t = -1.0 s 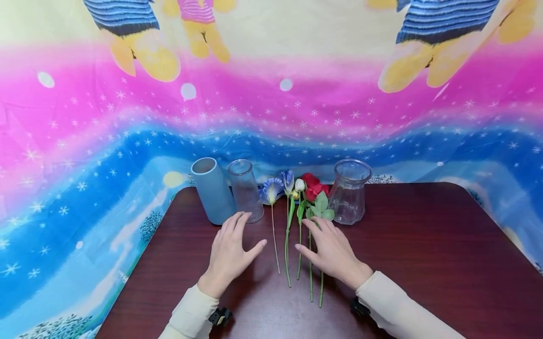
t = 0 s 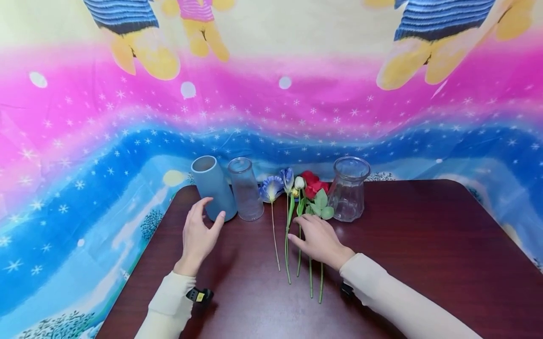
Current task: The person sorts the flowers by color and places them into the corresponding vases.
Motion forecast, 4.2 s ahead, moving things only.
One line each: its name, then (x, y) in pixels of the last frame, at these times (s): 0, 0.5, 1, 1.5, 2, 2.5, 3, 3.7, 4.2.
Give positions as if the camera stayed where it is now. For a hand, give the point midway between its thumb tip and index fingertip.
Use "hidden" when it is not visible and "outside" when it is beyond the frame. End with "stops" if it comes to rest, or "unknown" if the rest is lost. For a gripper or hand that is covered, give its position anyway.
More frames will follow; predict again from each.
blue ceramic vase: (214, 189) (214, 189) (214, 189) (214, 190) (213, 190) (208, 193) (209, 204) (226, 227) (237, 240)
left hand: (220, 206) (206, 195) (205, 184) (211, 179) (212, 178) (206, 182) (206, 193) (223, 215) (236, 228)
right hand: (294, 229) (286, 227) (284, 226) (281, 226) (279, 227) (278, 228) (275, 235) (282, 240) (283, 241)

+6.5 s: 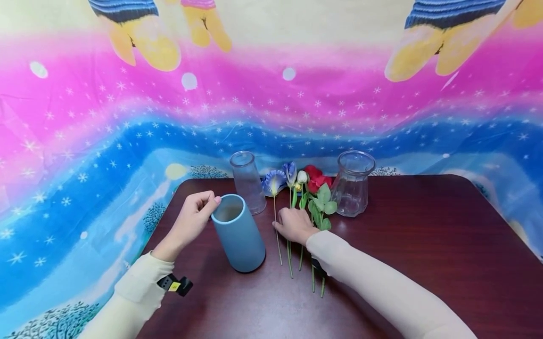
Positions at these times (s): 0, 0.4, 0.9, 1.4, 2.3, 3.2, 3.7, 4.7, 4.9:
blue iris flower: (274, 185) (273, 185) (274, 183) (275, 179) (273, 140) (261, 81) (232, 76) (215, 136) (215, 133)
right hand: (281, 226) (280, 224) (283, 222) (289, 222) (285, 202) (256, 167) (231, 162) (232, 200) (232, 201)

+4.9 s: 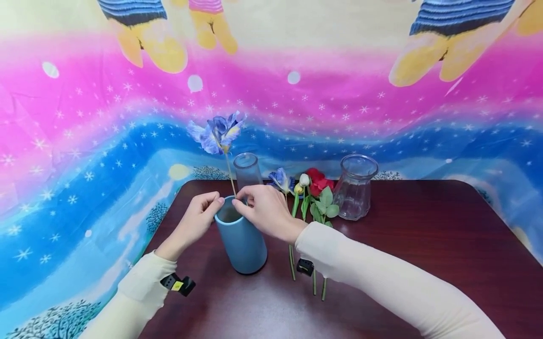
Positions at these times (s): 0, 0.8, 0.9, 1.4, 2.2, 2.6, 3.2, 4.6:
blue iris flower: (220, 135) (233, 188) stops
blue iris flower: (281, 179) (281, 179) (281, 179) (281, 179) (281, 179) (279, 181) (278, 182) (290, 172)
right hand: (236, 202) (268, 200) (269, 196) (284, 193) (289, 211) (290, 217) (293, 219) (297, 214)

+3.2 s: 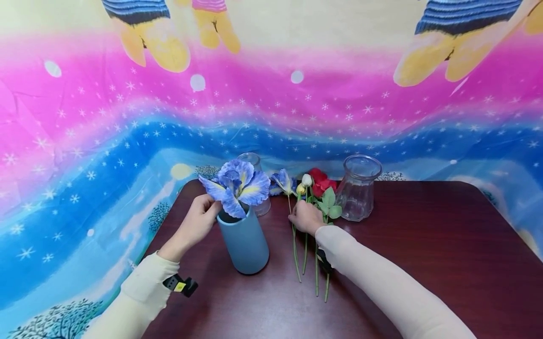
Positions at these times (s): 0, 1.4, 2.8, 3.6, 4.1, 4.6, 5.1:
blue iris flower: (283, 182) (291, 172) (309, 115) (296, 79) (260, 70) (254, 71) (255, 80)
right hand: (296, 220) (300, 214) (306, 179) (281, 165) (248, 161) (244, 154) (248, 157)

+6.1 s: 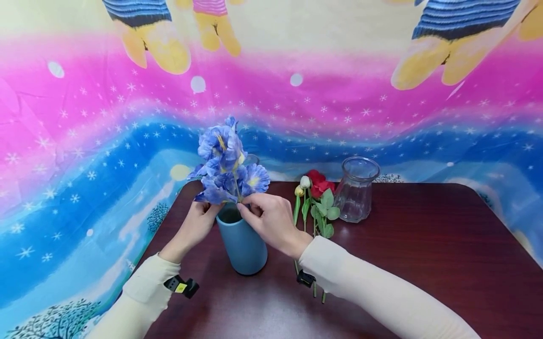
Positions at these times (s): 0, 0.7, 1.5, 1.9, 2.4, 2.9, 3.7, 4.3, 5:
blue iris flower: (222, 151) (249, 183) (250, 187) stops
left hand: (228, 200) (218, 209) (218, 208) (218, 206) (213, 214) (214, 215) (232, 223) (240, 227) (240, 225)
right hand: (241, 208) (249, 218) (283, 219) (296, 217) (308, 217) (317, 219) (326, 227) (334, 230) (337, 232)

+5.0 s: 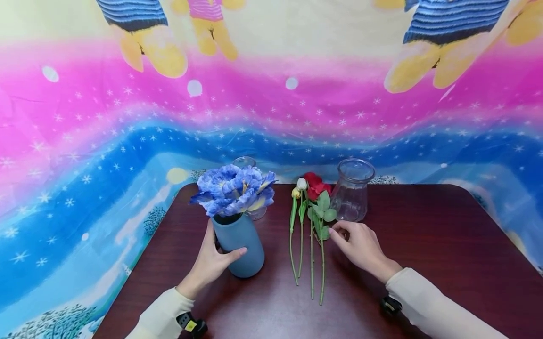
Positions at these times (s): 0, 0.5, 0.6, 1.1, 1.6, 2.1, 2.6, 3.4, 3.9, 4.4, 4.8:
blue ceramic vase: (238, 242) (225, 232) (222, 229) (211, 213) (205, 201) (206, 194) (209, 190) stops
left hand: (237, 227) (222, 217) (218, 214) (207, 201) (201, 189) (202, 181) (205, 178) (209, 175) (208, 175) (198, 185) (201, 195)
right hand: (333, 234) (335, 233) (336, 233) (339, 233) (341, 234) (341, 234) (348, 236) stops

